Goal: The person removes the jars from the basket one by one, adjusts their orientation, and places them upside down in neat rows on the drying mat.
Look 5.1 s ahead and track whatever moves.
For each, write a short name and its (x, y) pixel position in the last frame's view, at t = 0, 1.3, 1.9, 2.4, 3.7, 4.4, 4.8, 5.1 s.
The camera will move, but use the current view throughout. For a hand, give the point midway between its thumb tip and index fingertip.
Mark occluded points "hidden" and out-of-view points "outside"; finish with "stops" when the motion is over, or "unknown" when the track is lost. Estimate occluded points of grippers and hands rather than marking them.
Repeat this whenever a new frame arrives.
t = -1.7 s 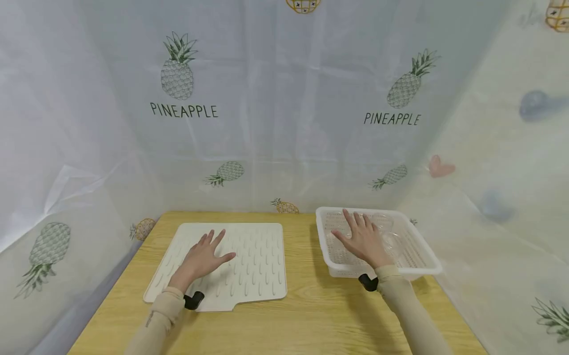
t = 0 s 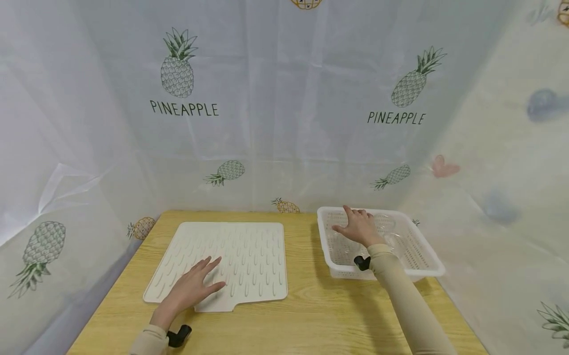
clear plastic jar: hidden (347, 223) (347, 222) (344, 215) (335, 206) (315, 211) (297, 220) (286, 231)
left hand: (220, 274) (226, 276) (224, 276) (227, 277) (240, 262) (256, 248) (266, 241) (271, 237)
right hand: (342, 218) (343, 220) (343, 219) (342, 213) (338, 197) (314, 202) (297, 213) (286, 226)

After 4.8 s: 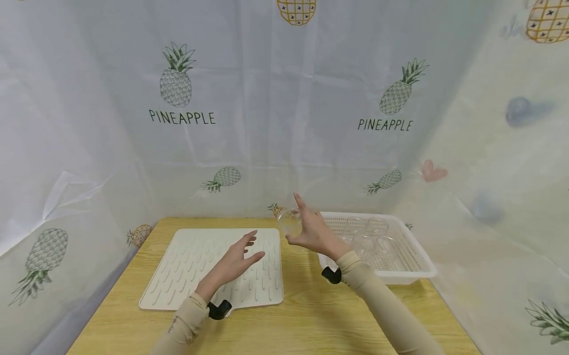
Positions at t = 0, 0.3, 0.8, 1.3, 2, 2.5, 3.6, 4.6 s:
clear plastic jar: (291, 222) (280, 233) (268, 242) (265, 245) (256, 240) (256, 235) (254, 243) (237, 243)
left hand: (261, 244) (266, 239) (270, 241) (270, 246) (250, 240) (248, 235) (248, 245) (233, 249)
right hand: (291, 216) (280, 228) (270, 240) (265, 245) (279, 222) (278, 229) (268, 239) (253, 229)

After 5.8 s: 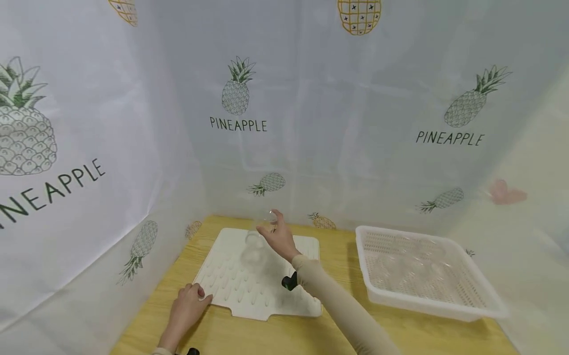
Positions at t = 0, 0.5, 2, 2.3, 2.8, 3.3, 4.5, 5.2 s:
clear plastic jar: (260, 232) (236, 230) (258, 235) (259, 235) (259, 234) (259, 235) (263, 239) (263, 239)
left hand: (205, 303) (204, 305) (235, 325) (240, 325) (241, 323) (240, 324) (244, 326) (246, 326)
right hand: (265, 219) (238, 216) (256, 230) (258, 230) (258, 231) (257, 232) (290, 233) (397, 225)

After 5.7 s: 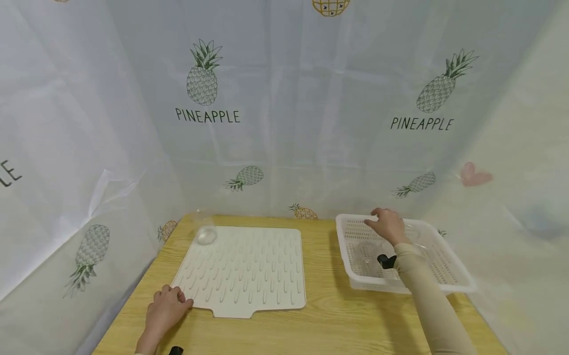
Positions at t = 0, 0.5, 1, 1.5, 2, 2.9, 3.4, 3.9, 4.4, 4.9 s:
clear plastic jar: (369, 253) (369, 253) (369, 253) (369, 253) (368, 253) (367, 250) (367, 240) (365, 232) (353, 224) (344, 229)
left hand: (184, 309) (184, 307) (184, 306) (184, 310) (183, 311) (184, 311) (185, 309) (188, 307) (190, 306) (220, 280)
right hand: (372, 220) (368, 232) (363, 226) (364, 244) (369, 253) (370, 250) (371, 236) (374, 221) (361, 215) (348, 219)

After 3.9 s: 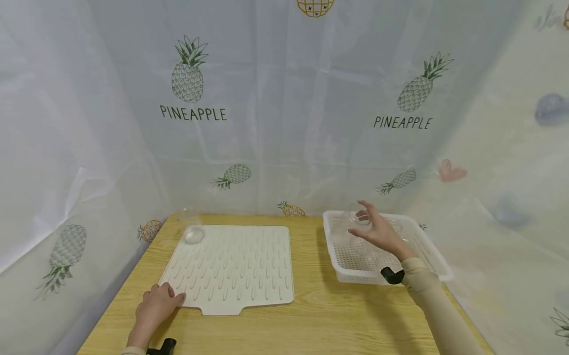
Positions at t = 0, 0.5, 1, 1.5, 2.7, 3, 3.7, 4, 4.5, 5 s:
clear plastic jar: (349, 227) (336, 219) (328, 224) (313, 228) (293, 233) (290, 233) (282, 222) (281, 222) (280, 227) (278, 231)
left hand: (175, 303) (177, 302) (207, 275) (261, 235) (292, 230) (290, 232) (271, 223) (273, 225) (274, 230) (273, 234)
right hand: (357, 216) (344, 210) (331, 214) (318, 218) (293, 237) (294, 239) (301, 222) (297, 223) stops

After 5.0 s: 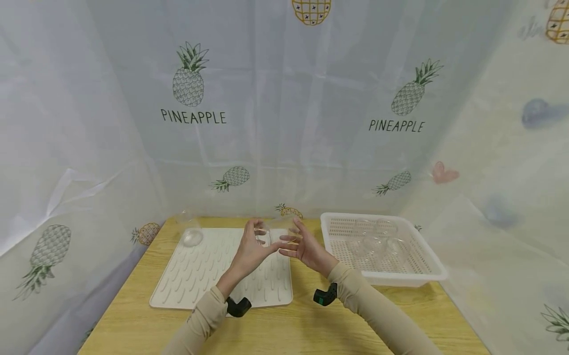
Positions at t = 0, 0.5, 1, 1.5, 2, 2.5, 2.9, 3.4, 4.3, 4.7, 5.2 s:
clear plastic jar: (276, 232) (271, 235) (260, 235) (251, 231) (226, 224) (216, 224) (211, 224) (212, 225) stops
left hand: (272, 234) (267, 238) (253, 243) (207, 274) (169, 308) (170, 312) (172, 314) stops
right hand: (293, 226) (288, 222) (275, 222) (263, 211) (233, 208) (219, 213) (215, 216) (215, 218) (213, 222) (221, 222) (244, 220)

